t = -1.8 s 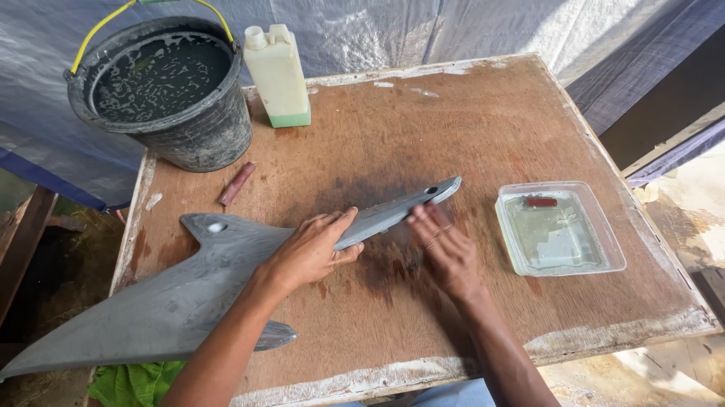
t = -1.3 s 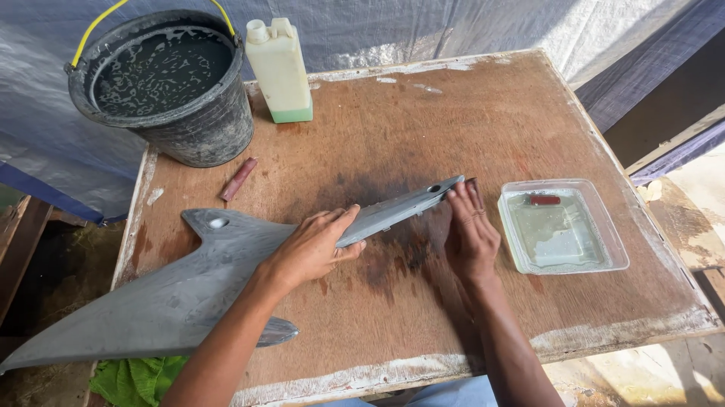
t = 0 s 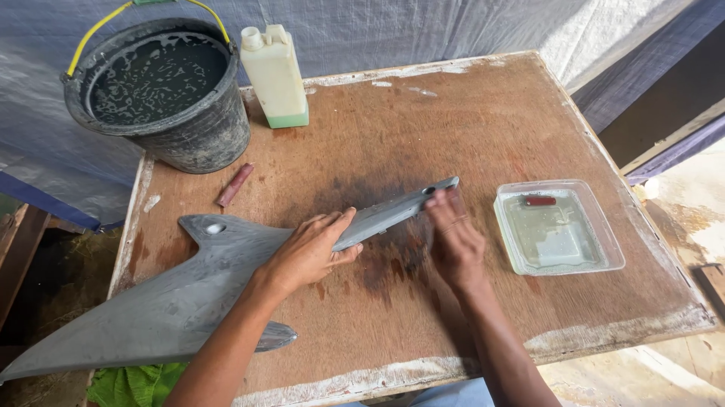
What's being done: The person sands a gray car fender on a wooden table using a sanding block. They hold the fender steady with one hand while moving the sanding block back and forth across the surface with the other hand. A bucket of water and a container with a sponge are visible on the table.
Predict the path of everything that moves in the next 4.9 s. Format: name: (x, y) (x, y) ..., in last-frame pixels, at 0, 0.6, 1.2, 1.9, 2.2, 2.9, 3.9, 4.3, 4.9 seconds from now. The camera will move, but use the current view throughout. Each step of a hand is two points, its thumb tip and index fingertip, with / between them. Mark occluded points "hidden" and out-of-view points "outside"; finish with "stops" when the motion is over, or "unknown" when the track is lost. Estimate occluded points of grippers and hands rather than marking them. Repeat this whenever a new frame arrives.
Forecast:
dark red sanding block: (454, 200) (453, 202) (441, 211) (467, 194) (455, 203) (431, 217) (464, 199) (459, 203) (452, 204)
right hand: (439, 218)/(430, 205) (441, 219)/(429, 206) (427, 228)/(413, 214) (451, 213)/(441, 195) (445, 220)/(431, 208) (421, 234)/(403, 224) (447, 216)/(438, 201) (444, 218)/(433, 204) (441, 219)/(430, 206)

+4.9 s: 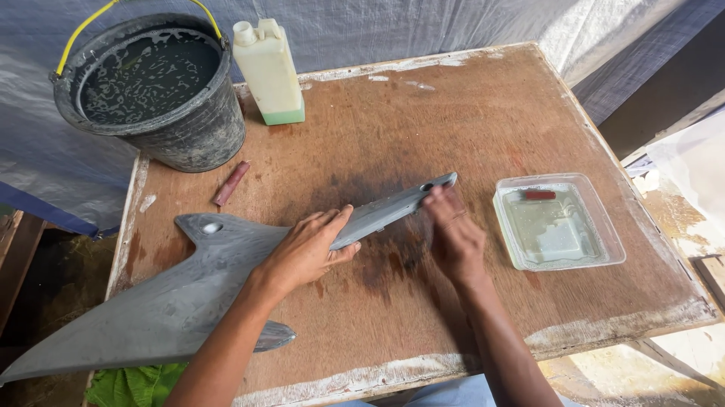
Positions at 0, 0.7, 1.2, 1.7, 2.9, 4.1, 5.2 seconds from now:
dark red sanding block: (451, 198) (438, 203) (464, 190) (444, 205) (434, 210) (452, 198) (470, 190)
right hand: (440, 214)/(428, 201) (427, 223)/(411, 210) (446, 210)/(438, 192) (430, 225)/(419, 211) (424, 230)/(408, 218) (440, 215)/(426, 200) (451, 212)/(442, 195)

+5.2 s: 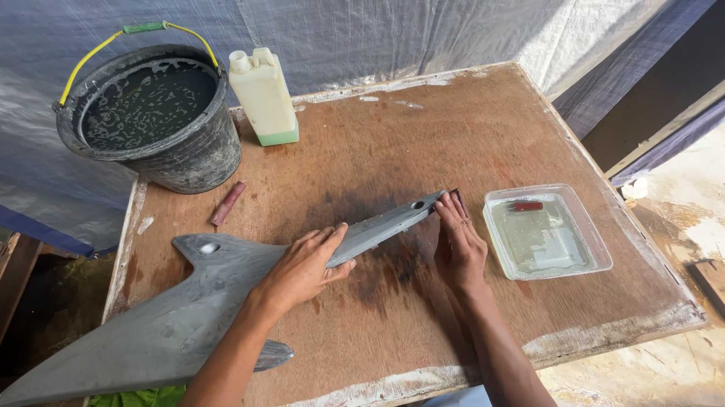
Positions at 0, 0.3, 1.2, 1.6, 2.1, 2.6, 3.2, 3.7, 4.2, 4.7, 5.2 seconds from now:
dark red sanding block: (458, 201) (430, 220) (452, 199) (457, 198) (432, 216) (431, 220) (444, 212) (429, 221) (449, 206) (421, 222) (393, 235)
right hand: (441, 224)/(432, 208) (419, 239)/(404, 228) (440, 219)/(429, 201) (445, 218)/(434, 200) (421, 236)/(406, 223) (422, 237)/(405, 225) (430, 229)/(417, 214) (419, 241)/(401, 229) (436, 224)/(426, 208) (411, 244)/(395, 223) (395, 261)/(368, 242)

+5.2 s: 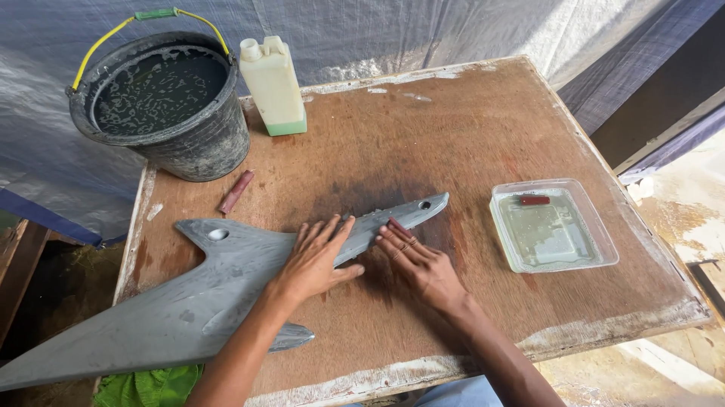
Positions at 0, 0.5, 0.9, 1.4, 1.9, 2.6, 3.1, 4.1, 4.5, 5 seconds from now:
gray plastic fender panel: (225, 285) (239, 284) (251, 276) stops
dark red sanding block: (400, 228) (443, 205) (431, 209) (445, 201) (444, 207) (441, 206) (441, 201) (434, 205) (444, 200) (434, 204)
left hand: (363, 266)/(349, 218) (358, 262)/(344, 218) (363, 252)/(353, 210) (354, 254)/(344, 224) (351, 264)/(334, 226) (329, 273)/(334, 227) stops
right hand: (402, 255)/(376, 234) (436, 227)/(420, 205) (427, 232)/(408, 209) (442, 231)/(424, 201) (436, 230)/(421, 204) (436, 223)/(420, 202) (432, 221)/(417, 201) (432, 227)/(411, 205) (439, 226)/(417, 204) (431, 227)/(406, 208)

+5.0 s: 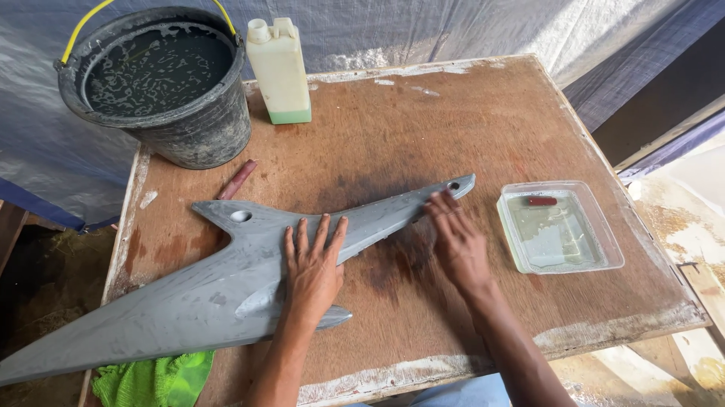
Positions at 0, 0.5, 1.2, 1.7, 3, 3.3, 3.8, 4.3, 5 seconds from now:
dark red sanding block: (449, 201) (450, 202) (458, 202) (455, 201) (422, 213) (465, 198) (451, 204) (441, 205) (461, 200)
right hand: (444, 224)/(420, 204) (441, 218)/(427, 204) (453, 222)/(433, 201) (453, 225)/(430, 202) (421, 236)/(396, 214) (459, 219)/(442, 199) (444, 220)/(426, 201) (437, 223)/(415, 205) (451, 222)/(434, 202)

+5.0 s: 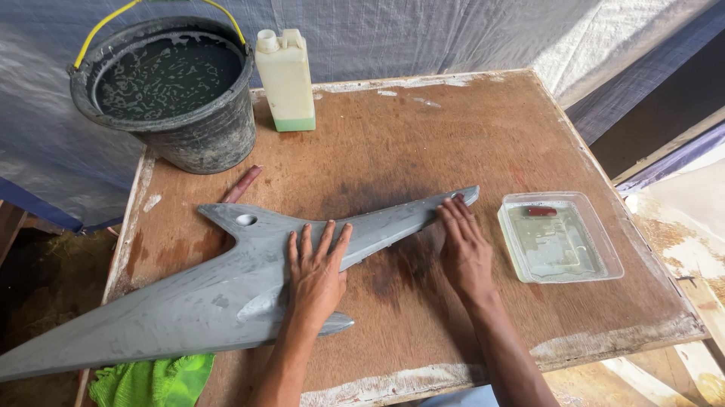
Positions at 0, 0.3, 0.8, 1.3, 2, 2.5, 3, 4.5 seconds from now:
dark red sanding block: (462, 207) (459, 209) (473, 205) (470, 203) (531, 209) (521, 222) (521, 219) (398, 228)
right hand: (452, 229)/(436, 209) (454, 226)/(436, 207) (466, 228)/(452, 204) (461, 223)/(447, 204) (537, 223)/(526, 213) (527, 232)/(512, 217) (522, 225)/(520, 221) (402, 249)/(376, 233)

